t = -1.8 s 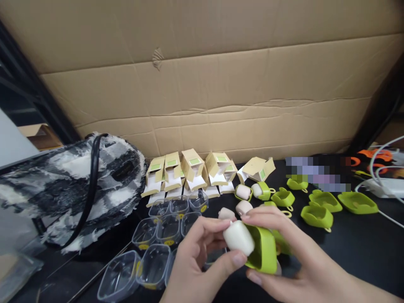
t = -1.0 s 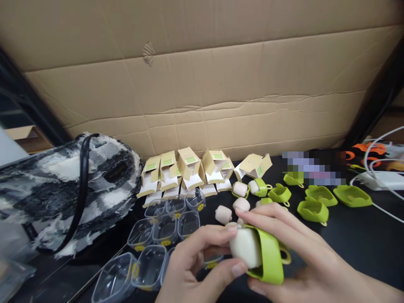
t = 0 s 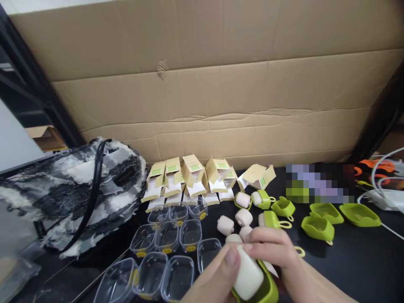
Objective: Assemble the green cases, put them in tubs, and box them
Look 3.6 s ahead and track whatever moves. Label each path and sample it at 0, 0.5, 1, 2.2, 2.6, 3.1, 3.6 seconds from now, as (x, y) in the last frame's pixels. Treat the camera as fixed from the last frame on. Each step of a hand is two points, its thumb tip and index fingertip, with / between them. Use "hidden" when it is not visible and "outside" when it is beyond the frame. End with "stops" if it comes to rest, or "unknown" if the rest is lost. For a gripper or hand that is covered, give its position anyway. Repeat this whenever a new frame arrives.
white rounded roller: (247, 274) (229, 280) (241, 298) (273, 184) (271, 188) stops
green case with loop: (264, 289) (229, 262) (237, 273) (280, 184) (278, 189) stops
pale pink rounded roller: (225, 225) (225, 225) (225, 225) (225, 225) (227, 226) (227, 223) (239, 207)
green case with loop: (283, 208) (283, 208) (283, 208) (283, 208) (283, 208) (289, 188) (287, 195)
left hand: (240, 248)/(261, 258) (264, 285)/(246, 257) outside/(245, 274) (218, 238)/(232, 228) (214, 235)/(229, 226) (232, 226)/(226, 220) (246, 218)/(240, 201)
right hand: (258, 301)/(245, 253) (252, 293)/(247, 281) (262, 299)/outside (273, 183)/(272, 178) (283, 194)/(284, 189) (280, 188)/(290, 186) (277, 203)/(280, 185)

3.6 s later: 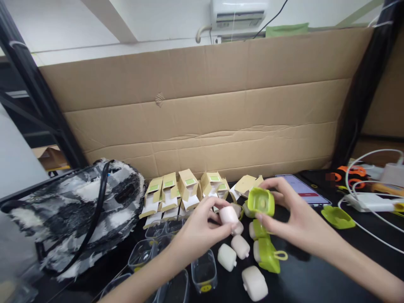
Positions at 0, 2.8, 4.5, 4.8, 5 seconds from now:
pale pink rounded roller: (229, 217) (226, 302) hidden hidden hidden
green case with loop: (261, 202) (226, 278) (264, 207) stops
white rounded roller: (227, 257) (227, 257) (232, 259) (236, 247) (222, 236)
green case with loop: (301, 233) (301, 233) (302, 230) (287, 217) (261, 236)
left hand: (234, 226)/(230, 211) outside/(234, 280) (233, 271)/(235, 253) (236, 261)/(241, 246) (228, 236)/(223, 225)
right hand: (258, 210)/(259, 194) (244, 294)/outside (301, 236)/(303, 223) (292, 227)/(276, 207) (272, 246)/(251, 218)

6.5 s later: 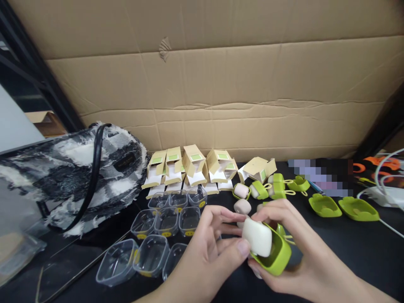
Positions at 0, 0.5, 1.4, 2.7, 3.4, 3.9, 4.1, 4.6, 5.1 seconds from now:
white rounded roller: (257, 237) (263, 248) (238, 272) (237, 260) (292, 187) (278, 204) stops
green case with loop: (276, 252) (277, 260) (238, 247) (249, 252) (303, 191) (287, 207) stops
pale pink rounded roller: (256, 271) (256, 271) (256, 271) (256, 271) (256, 271) (251, 255) (248, 248) (241, 226) (234, 224)
green case with loop: (299, 184) (299, 184) (299, 184) (299, 184) (299, 184) (299, 184) (299, 184) (300, 183) (267, 231)
left hand: (250, 241)/(237, 223) (249, 245)/(243, 217) (260, 297)/(247, 248) (262, 277)/(243, 247) (267, 290)/(256, 255) unknown
right hand: (257, 250)/(253, 224) (247, 256)/(265, 235) (258, 282)/(254, 271) (261, 264)/(254, 255) (295, 196)/(288, 180) (283, 202)/(280, 196) (299, 175)/(298, 176) (292, 177)/(294, 172) (261, 238)/(255, 213)

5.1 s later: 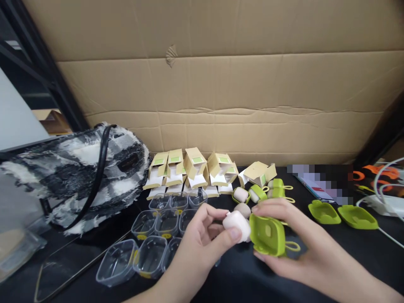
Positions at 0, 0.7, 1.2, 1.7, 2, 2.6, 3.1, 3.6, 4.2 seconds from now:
pale pink rounded roller: (237, 226) (255, 248) (254, 249) (254, 253) (256, 257) (272, 256) (234, 271) (243, 281) (246, 281)
green case with loop: (268, 235) (276, 262) (277, 264) (275, 264) (278, 269) (288, 274) (237, 253) (244, 261) (246, 265)
left hand: (242, 230)/(229, 223) (258, 260)/(248, 241) (258, 258)/(246, 241) (262, 258)/(247, 244) (262, 264)/(237, 230) (252, 246)/(259, 254) (264, 274)/(245, 255) (283, 289)/(253, 249) (274, 290)/(258, 255)
right hand: (261, 242)/(256, 217) (253, 266)/(244, 225) (255, 267)/(244, 225) (254, 266)/(243, 227) (255, 270)/(242, 239) (253, 268)/(269, 243) (259, 279)/(249, 273) (276, 292)/(261, 300) (272, 281)/(262, 297)

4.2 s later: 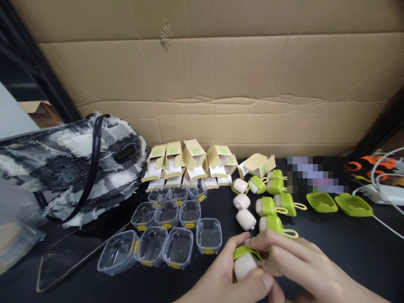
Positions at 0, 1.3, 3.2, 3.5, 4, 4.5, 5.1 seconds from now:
pale pink rounded roller: (246, 267) (246, 267) (290, 181) stops
green case with loop: (245, 252) (243, 250) (300, 182) (298, 185) stops
pale pink rounded roller: (246, 220) (246, 220) (246, 220) (246, 220) (246, 220) (251, 219) (246, 238)
green case with loop: (321, 203) (321, 203) hidden (321, 197) (318, 200) (327, 212) (271, 249)
left hand: (273, 275)/(256, 242) (282, 289)/(262, 247) unknown
right hand: (270, 266)/(261, 281) (272, 272)/(255, 264) (281, 180)/(279, 173) (305, 198)/(303, 185) (308, 192)/(310, 186) (296, 221)/(305, 192) (252, 260)/(256, 225)

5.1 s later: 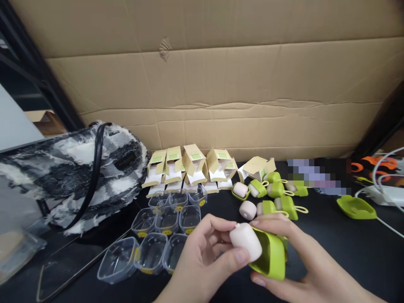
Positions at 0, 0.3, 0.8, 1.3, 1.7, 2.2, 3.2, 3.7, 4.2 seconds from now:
pale pink rounded roller: (246, 242) (252, 251) (263, 266) (255, 277) (240, 281) (246, 293) (243, 288) (240, 292) outside
green case with loop: (270, 254) (276, 260) (287, 282) (273, 286) (239, 267) (240, 270) (238, 268) (237, 271) (243, 277)
left hand: (253, 252)/(237, 230) (256, 263)/(238, 228) (262, 274)/(248, 238) (245, 256)/(263, 276) (261, 298)/(245, 272) outside/(245, 274) outside/(245, 274) outside/(244, 278) outside/(248, 284)
right hand: (253, 266)/(255, 229) (258, 269)/(250, 223) (261, 291)/(262, 252) outside/(251, 256) (261, 302)/(254, 289) (266, 292)/outside (263, 292)/(257, 291) (262, 302)/(254, 300) outside

